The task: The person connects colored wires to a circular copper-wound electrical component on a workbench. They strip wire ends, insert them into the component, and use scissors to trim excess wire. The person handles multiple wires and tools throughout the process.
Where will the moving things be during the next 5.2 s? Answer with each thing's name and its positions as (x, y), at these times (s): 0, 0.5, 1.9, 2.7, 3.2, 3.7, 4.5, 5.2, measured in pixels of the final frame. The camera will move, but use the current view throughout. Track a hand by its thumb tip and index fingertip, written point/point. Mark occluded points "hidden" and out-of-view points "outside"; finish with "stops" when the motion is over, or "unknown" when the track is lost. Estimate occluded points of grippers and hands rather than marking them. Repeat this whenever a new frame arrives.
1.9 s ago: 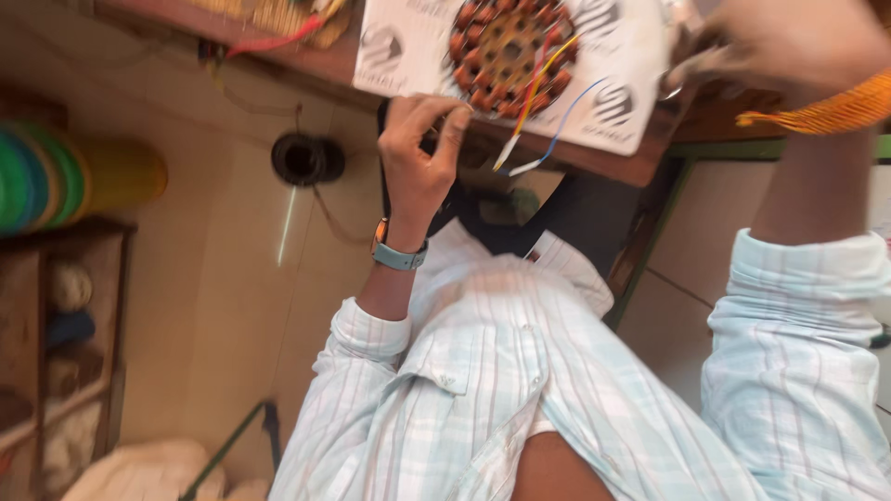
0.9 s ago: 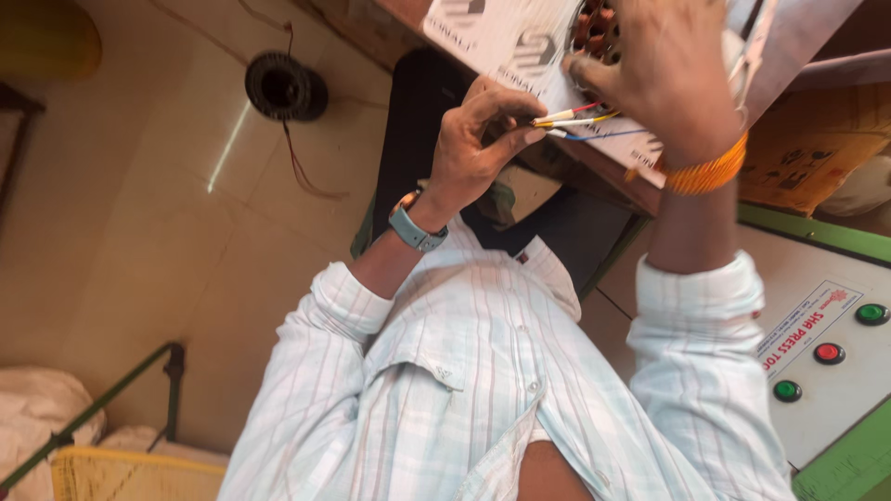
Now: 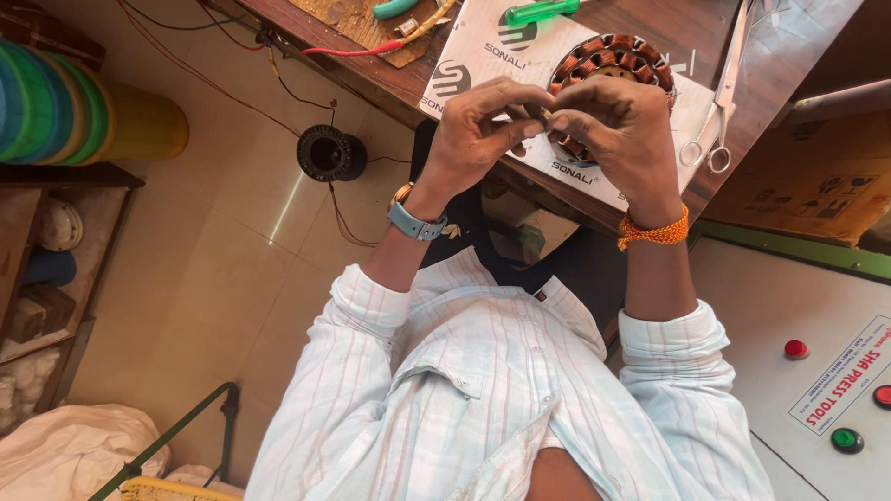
colored lead wires with white sleeves: (560, 117) (583, 132) (558, 124) (565, 115) (562, 122) (552, 143) (568, 153) (556, 149)
left hand: (537, 125)/(546, 97) (545, 124)/(544, 109) (531, 124)/(530, 117) (493, 116)/(488, 100) (540, 126)/(546, 107) (532, 120)/(528, 144) (546, 143)/(545, 127) (542, 141)/(539, 140)
right hand: (553, 117)/(555, 101) (565, 137)/(570, 109) (552, 126)/(553, 122) (555, 115)/(556, 106) (559, 126)/(555, 120) (564, 147)/(557, 131) (565, 160)/(569, 143) (559, 159)/(565, 141)

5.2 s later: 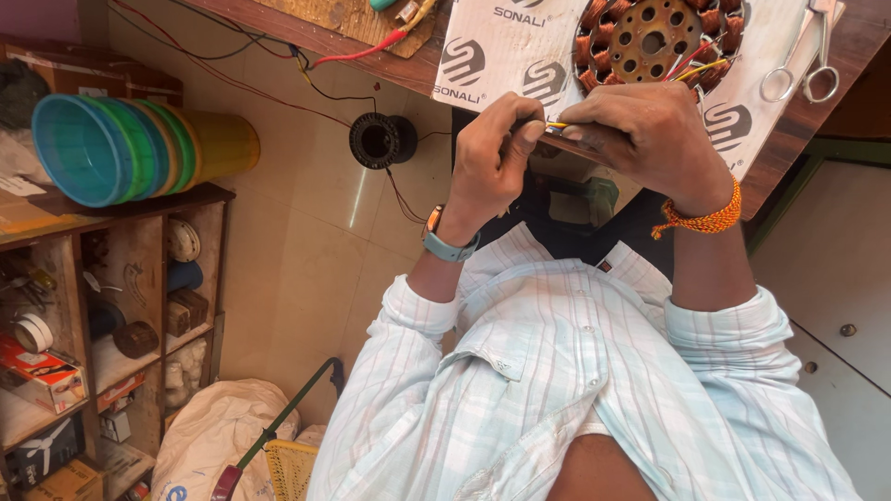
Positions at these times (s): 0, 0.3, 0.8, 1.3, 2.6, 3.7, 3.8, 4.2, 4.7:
colored lead wires with white sleeves: (562, 125) (566, 131) (559, 137) (552, 137) (550, 142) (520, 158) (514, 163) (504, 169) (510, 157)
left hand: (543, 121)/(541, 120) (527, 133)/(542, 148) (549, 137)/(548, 109) (538, 126)/(535, 120) (543, 105)/(551, 123) (545, 121)/(553, 119) (549, 126)/(551, 123) (549, 131)/(535, 125) (548, 136)/(539, 130)
right hand: (567, 135)/(570, 114) (566, 137)/(568, 117) (575, 122)/(573, 106) (566, 125)/(570, 114) (561, 124)/(569, 104) (566, 117)/(572, 109) (577, 114)/(580, 110) (581, 122)/(591, 104) (565, 124)/(583, 112)

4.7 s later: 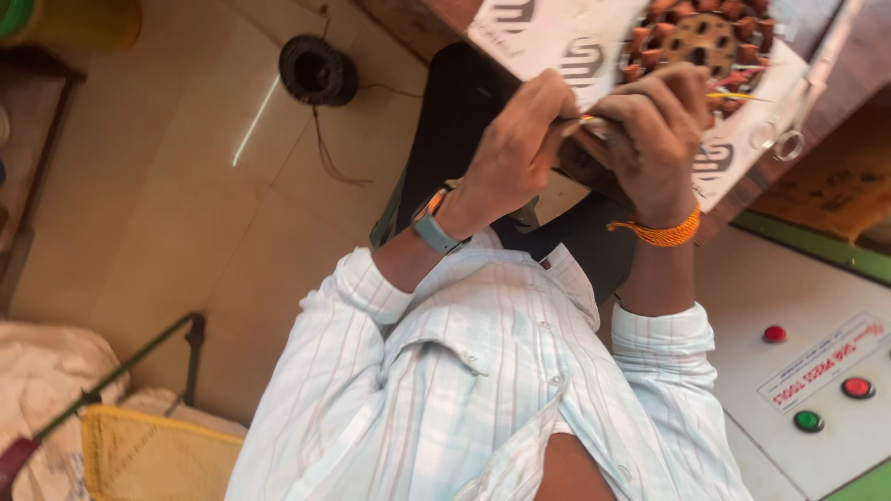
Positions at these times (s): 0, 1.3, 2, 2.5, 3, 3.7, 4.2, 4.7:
colored lead wires with white sleeves: (593, 122) (612, 168) (644, 133) stops
thin dark wire: hidden (319, 36) (357, 88) (373, 148) (448, 123) (457, 204) (476, 204) (480, 225)
left hand: (569, 121)/(567, 112) (332, 19)/outside (355, 90)/(387, 82) (314, 120)/(337, 121) (367, 181)/(359, 186) (426, 194)/(437, 195) (464, 210)/(468, 200) (463, 219)/(464, 212)
right hand: (583, 115)/(606, 108) (663, 125)/(676, 105) (455, 170)/(421, 163) (482, 246)/(442, 234) (463, 202)/(473, 139) (468, 228)/(458, 198) (478, 212)/(476, 197) (470, 225)/(465, 233)

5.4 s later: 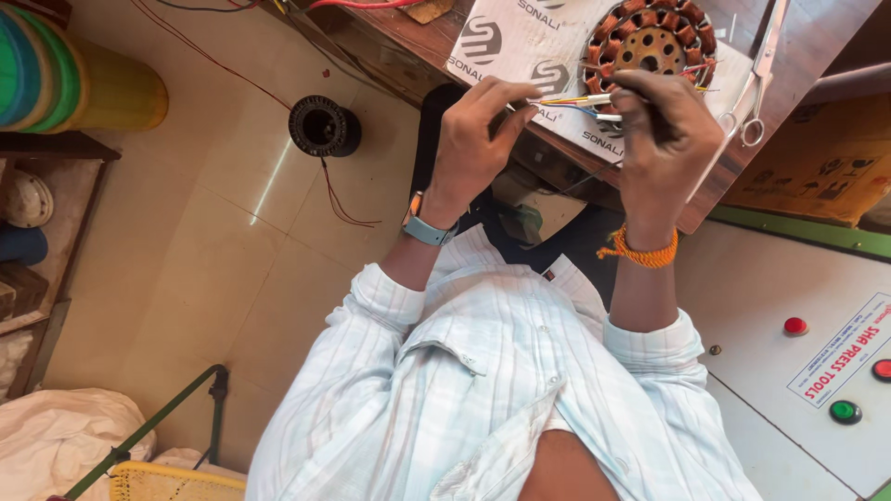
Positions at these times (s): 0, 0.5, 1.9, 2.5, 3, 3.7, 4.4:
colored lead wires with white sleeves: (588, 100) (559, 94) (581, 71) (581, 73) (559, 65) (571, 73) (559, 61)
thin dark wire: (592, 175) (567, 172) (563, 168) (565, 170) (551, 167) (563, 166) (562, 163)
left hand: (534, 109)/(536, 84) (529, 105)/(526, 80) (542, 75)/(555, 59) (542, 85)/(554, 77) (527, 69)/(525, 66) (534, 78)/(531, 62) (513, 68)/(511, 79)
right hand: (620, 90)/(624, 75) (574, 52)/(583, 37) (565, 74)/(565, 59) (563, 97)/(559, 49) (551, 86)/(552, 61) (548, 74)/(555, 53) (545, 85)/(551, 66)

